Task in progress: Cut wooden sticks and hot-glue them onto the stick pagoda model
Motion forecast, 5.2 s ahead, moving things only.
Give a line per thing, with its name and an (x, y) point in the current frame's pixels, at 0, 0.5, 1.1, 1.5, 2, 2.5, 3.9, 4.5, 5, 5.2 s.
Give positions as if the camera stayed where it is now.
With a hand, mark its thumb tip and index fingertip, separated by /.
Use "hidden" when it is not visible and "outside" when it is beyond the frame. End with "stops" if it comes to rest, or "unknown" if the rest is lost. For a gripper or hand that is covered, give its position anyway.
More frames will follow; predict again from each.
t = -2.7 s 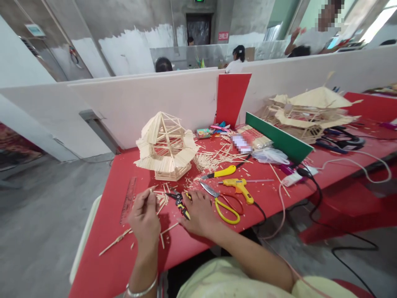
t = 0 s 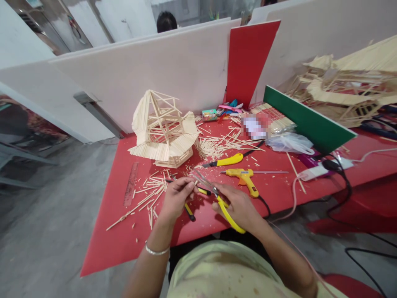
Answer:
yellow hot glue gun: (244, 177) (244, 177) (244, 177) (244, 177) (244, 177) (244, 177) (243, 176) (223, 126) (182, 80) (174, 76)
thin wooden stick: (195, 185) (189, 187) (193, 190) (193, 190) (193, 189) (188, 183) (152, 143) (150, 119) (150, 115) (150, 114)
left hand: (195, 183)/(197, 183) (186, 176)/(183, 173) (192, 185)/(191, 182) (192, 186)/(191, 184) (192, 186)/(194, 185) (189, 184)/(191, 180) (155, 154)/(156, 153) (152, 130)/(152, 131) (149, 127)/(148, 126) (148, 127)/(149, 126)
right hand: (213, 203)/(211, 185) (211, 202)/(211, 186) (206, 203)/(206, 186) (206, 205)/(205, 191) (207, 205)/(208, 186) (215, 198)/(219, 186) (249, 186)/(252, 183) (218, 145)/(227, 140) (176, 101)/(193, 82) (171, 91)/(186, 73)

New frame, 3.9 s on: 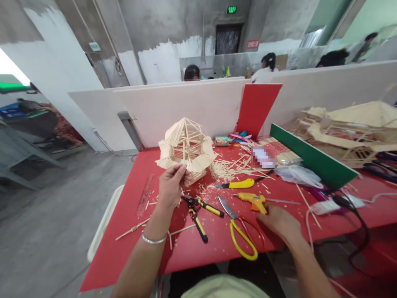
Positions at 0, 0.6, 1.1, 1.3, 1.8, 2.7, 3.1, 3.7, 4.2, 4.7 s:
yellow hot glue gun: (256, 201) (248, 151) (216, 115) (210, 111) (203, 110) stops
thin wooden stick: (185, 157) (183, 138) (183, 135) (183, 135) (182, 133) stops
left hand: (188, 166)/(185, 166) (183, 147)/(182, 148) (180, 144)/(180, 144) (179, 144)/(180, 144) (178, 145)/(180, 144) (178, 145)/(179, 144) (178, 144)/(180, 144) (180, 142)/(178, 145) (180, 143)/(177, 147) (179, 145)/(177, 148)
right hand: (263, 212)/(264, 210) (244, 165)/(249, 162) (210, 128)/(224, 117) (208, 122)/(219, 111) (202, 120)/(212, 110) (203, 120)/(212, 110) (203, 119)/(212, 109) (204, 119)/(212, 110) stops

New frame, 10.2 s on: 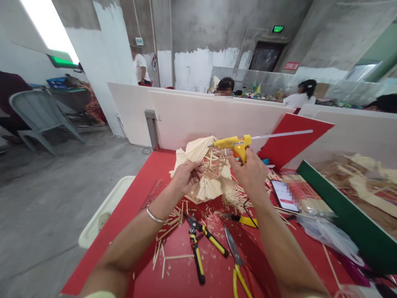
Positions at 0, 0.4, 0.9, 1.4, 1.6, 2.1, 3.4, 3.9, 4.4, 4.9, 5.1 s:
yellow hot glue gun: (237, 146) (235, 147) (235, 147) (235, 147) (235, 147) (236, 147) hidden (313, 296) stops
left hand: (202, 162)/(203, 164) (199, 162)/(201, 165) (197, 163)/(198, 165) (200, 164)/(199, 166) (200, 164)/(199, 166) (201, 164)/(198, 166) (208, 219)/(204, 224) (226, 221)/(222, 233) (224, 224)/(218, 236) (226, 226)/(220, 237) (231, 231)/(224, 244)

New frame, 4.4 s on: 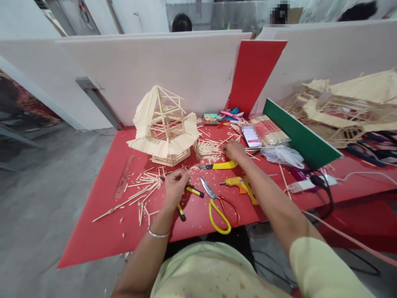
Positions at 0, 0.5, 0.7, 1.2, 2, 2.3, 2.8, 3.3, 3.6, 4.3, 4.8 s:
short wooden stick: hidden (223, 149) (220, 140) (174, 131) (188, 152) (219, 126) hidden hidden hidden hidden hidden
long wooden stick: hidden hidden hidden hidden hidden hidden (232, 147) (208, 160) (193, 169) (181, 157) (175, 153)
left hand: (190, 172)/(187, 183) (191, 173)/(189, 183) (193, 175)/(189, 187) (172, 148)/(173, 147) (184, 168)/(186, 169) (181, 171)/(183, 170) (183, 173)/(185, 171) (192, 174)/(195, 171) (192, 173)/(195, 172) (179, 167)/(181, 165) (172, 167)/(174, 165)
right hand: (224, 150)/(225, 150) (221, 154)/(224, 151) (224, 142)/(225, 142) (166, 126)/(175, 126) (182, 159)/(185, 163) (220, 135)/(218, 138) (227, 148)/(232, 147) (206, 152)/(206, 153) (191, 160)/(193, 160) (239, 169)/(236, 165) (233, 168)/(227, 160)

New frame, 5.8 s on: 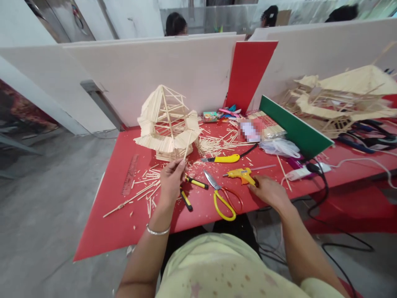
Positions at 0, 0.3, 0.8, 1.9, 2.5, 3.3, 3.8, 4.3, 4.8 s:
black and yellow snips: (187, 185) (187, 185) (178, 182) hidden (184, 101) (182, 102) (182, 103) (180, 109) (201, 163)
yellow hot glue gun: (244, 176) (221, 145) stops
long wooden stick: (187, 151) (181, 152) (159, 128) (160, 111) (159, 107) (159, 107) (158, 107) (158, 107) (190, 145)
left hand: (185, 162)/(186, 162) (179, 164)/(179, 164) (159, 144)/(160, 146) (162, 124)/(161, 128) (160, 122)/(160, 126) (159, 122)/(159, 125) (158, 121)/(159, 126) (156, 123)/(158, 129) (181, 160)/(185, 162)
right hand: (250, 185)/(253, 181) (217, 187)/(215, 178) (191, 196)/(189, 174) unknown

